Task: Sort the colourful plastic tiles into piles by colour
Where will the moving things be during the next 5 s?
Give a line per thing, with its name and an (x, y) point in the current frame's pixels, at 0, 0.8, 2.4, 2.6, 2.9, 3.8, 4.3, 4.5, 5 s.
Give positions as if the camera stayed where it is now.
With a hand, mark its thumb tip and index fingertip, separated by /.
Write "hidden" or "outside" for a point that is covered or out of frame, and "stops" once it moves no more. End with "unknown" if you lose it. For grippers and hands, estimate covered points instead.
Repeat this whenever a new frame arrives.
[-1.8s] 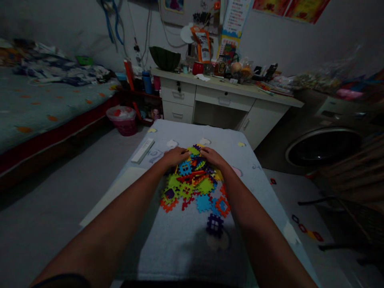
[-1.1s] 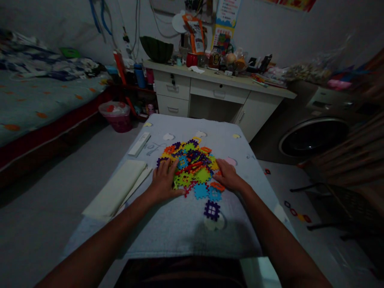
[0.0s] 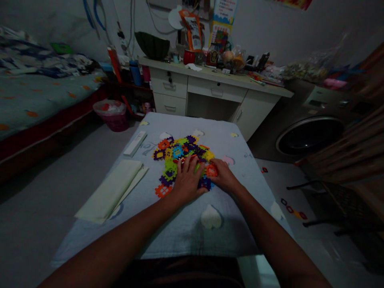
orange square frame tile: (203, 148) (203, 148) (203, 148) (203, 148) (203, 148) (203, 148) (203, 148) (203, 148) (205, 140)
purple window tile: (205, 184) (196, 182) stops
left hand: (206, 189)/(205, 165) (181, 195)/(175, 168) (177, 151)/(170, 142) unknown
right hand: (208, 177)/(208, 161) (203, 177)/(208, 157) (214, 156)/(212, 150) (211, 156)/(208, 150) (213, 154)/(210, 149) (213, 154)/(208, 151) (211, 156)/(208, 150) (210, 154)/(204, 150) (207, 146)/(206, 144)

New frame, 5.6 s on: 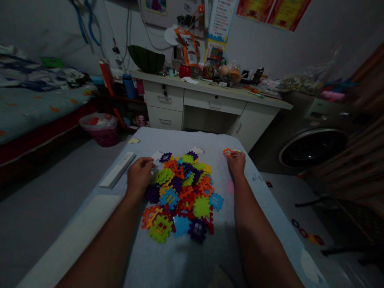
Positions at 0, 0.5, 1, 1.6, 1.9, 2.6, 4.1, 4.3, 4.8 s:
orange square frame tile: (227, 152) (228, 154) (228, 148) (223, 145) (225, 146) stops
purple square tile: (192, 155) (192, 155) (192, 155) (192, 155) (192, 155) (192, 155) (198, 146) stops
left hand: (152, 163)/(153, 161) (161, 171)/(161, 168) (162, 169)/(163, 169) (162, 169)/(163, 169) (162, 169)/(163, 169) (163, 168)/(163, 169) (167, 168)/(166, 162) stops
right hand: (228, 156)/(230, 154) (230, 162)/(227, 157) (231, 152)/(229, 150) (224, 152)/(222, 149) (225, 151)/(222, 149) (203, 152)/(199, 149) (206, 152)/(198, 146) (206, 152)/(200, 147) (201, 153)/(196, 150)

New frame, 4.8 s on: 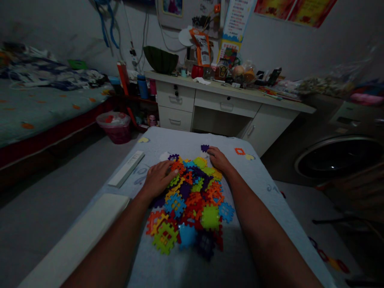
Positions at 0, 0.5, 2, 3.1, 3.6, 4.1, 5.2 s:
lime green square tile: (201, 162) (201, 163) (243, 166) stops
yellow frame tile: hidden hidden (205, 162) (205, 162) (224, 152) (254, 166) (249, 186)
right hand: (211, 156)/(205, 153) (203, 163)/(195, 155) (244, 164)/(244, 163) (210, 166)/(205, 162) (229, 153)/(228, 151) (253, 168)/(253, 167) (250, 192)/(248, 184)

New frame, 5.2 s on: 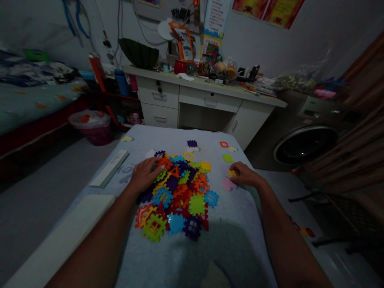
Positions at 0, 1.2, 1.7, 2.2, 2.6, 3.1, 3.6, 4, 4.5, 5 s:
solid yellow square tile: (205, 166) (227, 164) (230, 173) stops
lime green triangular tile: (195, 165) (195, 165) (195, 165) (195, 165) (195, 165) (221, 148) (231, 157) stops
lime green square tile: hidden (202, 168) (202, 168) (202, 168) (202, 168) (202, 168) (202, 168) (202, 168) (201, 168) (202, 160)
right hand: (233, 179)/(231, 173) (233, 161)/(227, 161) (231, 171)/(231, 170) (201, 168)/(196, 164) (199, 167)/(197, 166) (224, 151)/(226, 151) (237, 160)/(235, 160) (238, 161)/(234, 161) (206, 173)/(197, 164) (206, 161)/(202, 163)

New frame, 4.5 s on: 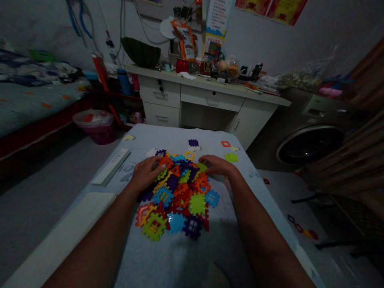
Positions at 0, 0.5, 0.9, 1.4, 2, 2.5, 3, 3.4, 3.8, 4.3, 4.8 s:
lime green square tile: (202, 167) (203, 160) (222, 155) (226, 156) stops
purple window tile: hidden hidden hidden hidden (194, 166) (194, 166) (191, 165) (190, 164) (195, 142) (191, 144) (192, 144)
right hand: (207, 172)/(198, 163) (207, 160)/(203, 162) (227, 149)/(224, 149) (231, 156)/(229, 154) (206, 158)/(204, 157) (200, 164)/(192, 165) (187, 170)/(187, 166) (191, 167)/(187, 166) (201, 148)/(198, 146) (197, 148)/(192, 145) (192, 159)/(188, 155)

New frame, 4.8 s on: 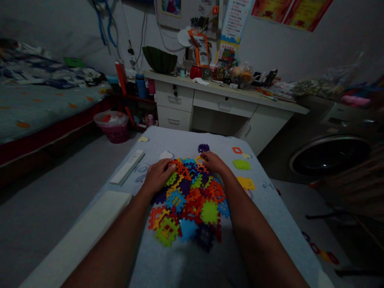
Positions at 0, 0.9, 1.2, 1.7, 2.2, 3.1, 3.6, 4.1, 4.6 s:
yellow frame tile: (200, 160) (201, 163) (223, 162) (249, 177) (248, 182) (251, 182) stops
orange tile with round hole: (216, 189) (216, 189) (216, 189) (216, 189) (216, 189) (219, 184) (217, 186) (217, 185) (234, 162)
left hand: (174, 165)/(175, 163) (175, 166)/(175, 163) (175, 166)/(175, 163) (176, 167)/(174, 163) (175, 167)/(174, 164) (176, 167)/(174, 163) (174, 166)/(174, 163) (167, 160)/(171, 161) (174, 165)/(175, 163)
right hand: (203, 164)/(200, 160) (203, 163)/(202, 161) (228, 160)/(224, 156) (254, 178)/(253, 174) (255, 181)/(254, 178) (220, 183)/(217, 181) (220, 178)/(216, 176) (219, 189)/(217, 185) (237, 160)/(240, 160)

